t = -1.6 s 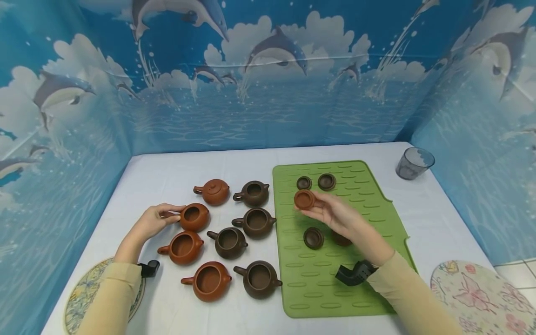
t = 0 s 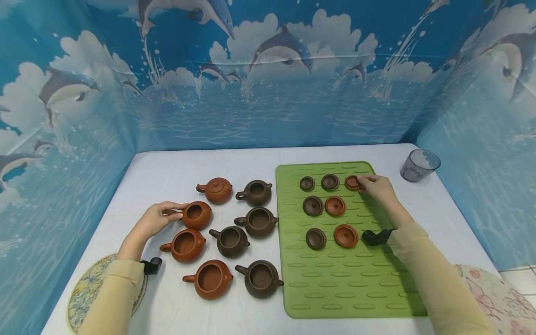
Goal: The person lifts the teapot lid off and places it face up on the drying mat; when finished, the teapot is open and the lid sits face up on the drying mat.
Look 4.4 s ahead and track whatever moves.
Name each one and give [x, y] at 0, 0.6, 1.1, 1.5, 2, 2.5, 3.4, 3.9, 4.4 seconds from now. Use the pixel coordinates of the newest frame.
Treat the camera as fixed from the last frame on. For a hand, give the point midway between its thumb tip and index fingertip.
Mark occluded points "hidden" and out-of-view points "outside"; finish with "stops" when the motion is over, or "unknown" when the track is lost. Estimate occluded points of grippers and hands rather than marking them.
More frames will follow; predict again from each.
small reddish-brown clay teapot lid: [218, 185] [218, 185] [218, 185] [215, 185] [216, 184] [220, 178] [359, 193] [368, 204] [366, 207]
left hand: [193, 211] [198, 194] [213, 182] stops
right hand: [367, 175] [326, 166] [237, 177] [223, 181] [222, 183] [230, 176] [368, 189] [378, 199] [378, 199]

